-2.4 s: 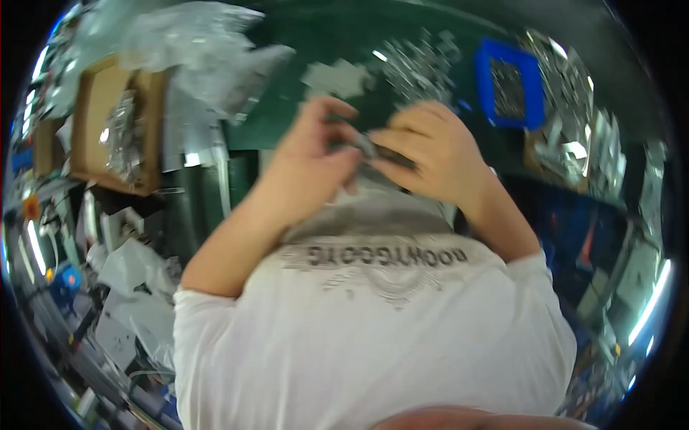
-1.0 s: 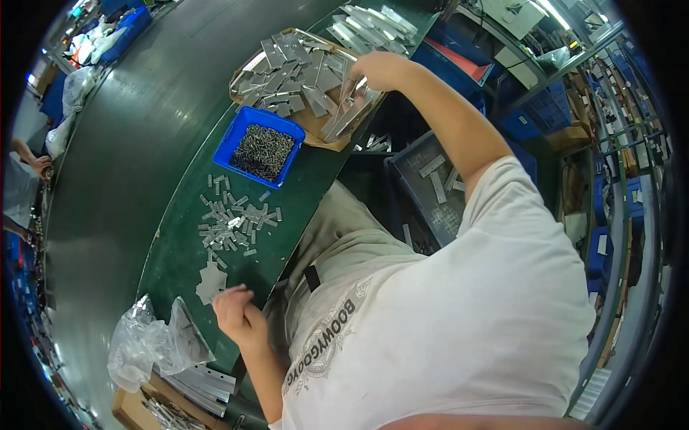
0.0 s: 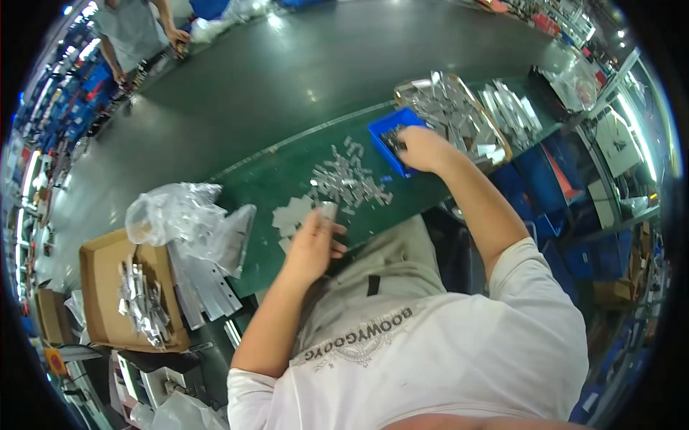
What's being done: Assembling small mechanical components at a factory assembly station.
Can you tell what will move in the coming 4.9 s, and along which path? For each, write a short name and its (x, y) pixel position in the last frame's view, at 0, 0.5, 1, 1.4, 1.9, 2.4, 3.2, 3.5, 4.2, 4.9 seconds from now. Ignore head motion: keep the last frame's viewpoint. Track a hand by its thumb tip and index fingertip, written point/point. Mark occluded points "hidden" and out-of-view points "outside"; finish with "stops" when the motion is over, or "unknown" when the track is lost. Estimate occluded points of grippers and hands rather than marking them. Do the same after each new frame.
flat rectangular aluminum plate: (326, 216) (320, 225) (315, 222) (320, 217) (337, 219) (337, 218) (344, 215) (349, 220) (347, 249) (335, 232)
left hand: (326, 220)/(331, 214) (320, 228)/(324, 215) (314, 225)/(318, 223) (318, 227)/(319, 232) (331, 237)/(332, 232) (331, 236)/(335, 230) (335, 240)/(335, 219) (338, 240)/(341, 221) (338, 256)/(344, 250) (332, 249)/(334, 246)
right hand: (403, 151)/(402, 145) (400, 134)/(402, 130) (396, 135)/(397, 132) (343, 233)/(342, 227) (342, 239)/(337, 235) (343, 235)/(339, 231) (343, 227)/(342, 203) (344, 231)/(349, 214) (350, 256)/(357, 244) (348, 242)/(350, 223)

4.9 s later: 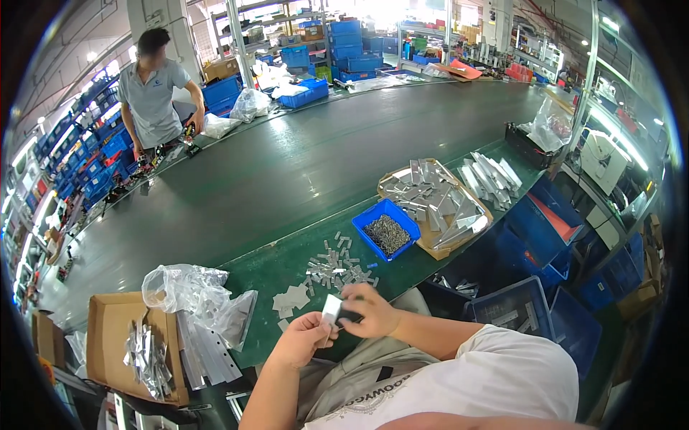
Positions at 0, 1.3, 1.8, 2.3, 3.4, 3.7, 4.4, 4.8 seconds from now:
flat rectangular aluminum plate: (329, 313) (309, 298) (321, 279) (320, 299) (330, 289) stops
small metal clip: hidden (366, 282) hidden hidden (331, 301) stops
left hand: (327, 328)/(329, 325) (312, 302)/(313, 292) (330, 294)/(329, 285) (325, 301)/(326, 297) (329, 304)/(333, 302) stops
right hand: (342, 321)/(341, 303) (373, 285)/(369, 279) (378, 274)/(371, 270) (371, 290)/(368, 280) (343, 307)/(339, 304) stops

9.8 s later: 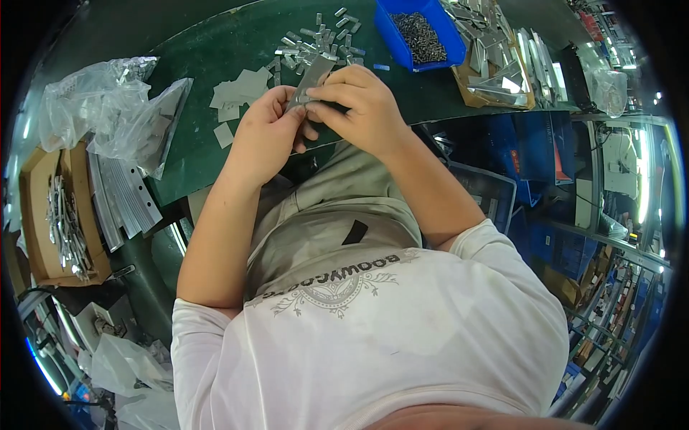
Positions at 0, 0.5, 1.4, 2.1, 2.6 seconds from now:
flat rectangular aluminum plate: (310, 84) (309, 85) (309, 87) (317, 92) (312, 106)
left hand: (303, 106)/(312, 102) (303, 105)/(312, 102) (302, 107)/(312, 103) (316, 106)/(323, 99) (301, 129)/(306, 128)
right hand: (318, 110)/(316, 92) (315, 110)/(312, 87) (315, 113)/(319, 101) (329, 99)/(333, 97) (323, 126)/(332, 117)

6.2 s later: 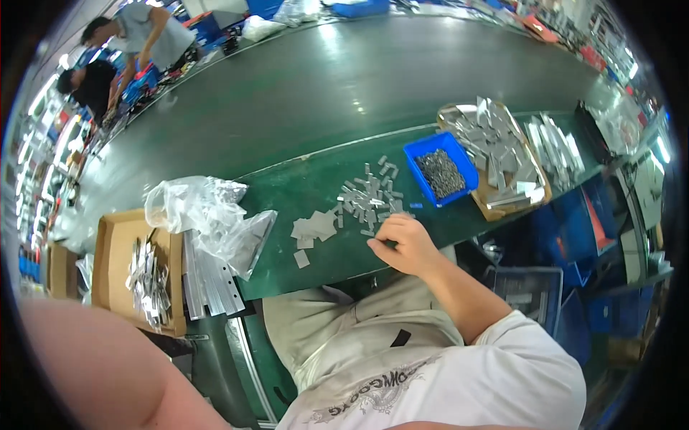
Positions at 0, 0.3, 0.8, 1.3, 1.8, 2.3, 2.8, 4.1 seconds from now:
flat rectangular aluminum plate: hidden hidden hidden hidden (477, 133) (484, 127) (337, 224) (362, 222)
right hand: (372, 245)/(383, 245) (374, 242)/(383, 243) (375, 236)/(383, 238) (458, 161)/(458, 152) (479, 142)/(476, 127) (473, 131)/(478, 127) (426, 166)/(429, 160) (371, 232)/(371, 227)

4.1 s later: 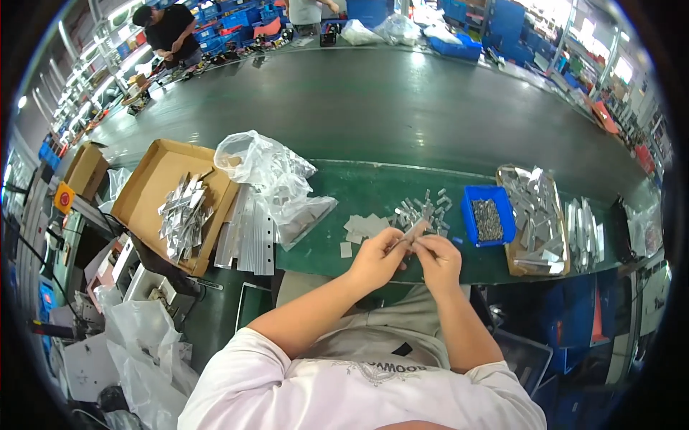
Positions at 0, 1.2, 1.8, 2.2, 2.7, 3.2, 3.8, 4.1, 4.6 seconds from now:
flat rectangular aluminum plate: (411, 235) (414, 235) (423, 240) (436, 240) (440, 237) (437, 231) (405, 199) (401, 203) (398, 213)
left hand: (405, 244)/(406, 241) (399, 247)/(406, 238) (400, 252)/(414, 242) (415, 253)/(428, 243) (417, 249)/(427, 242) (417, 235)/(423, 230) (348, 287)/(342, 262) (172, 380)/(151, 382) (306, 326)/(302, 320)
right hand: (415, 247)/(417, 242) (410, 249)/(411, 243) (410, 251)/(426, 230) (427, 245)/(439, 244) (431, 240)/(444, 234) (429, 230)/(438, 232) (388, 198)/(398, 191) (384, 202)/(395, 196) (384, 212)/(389, 206)

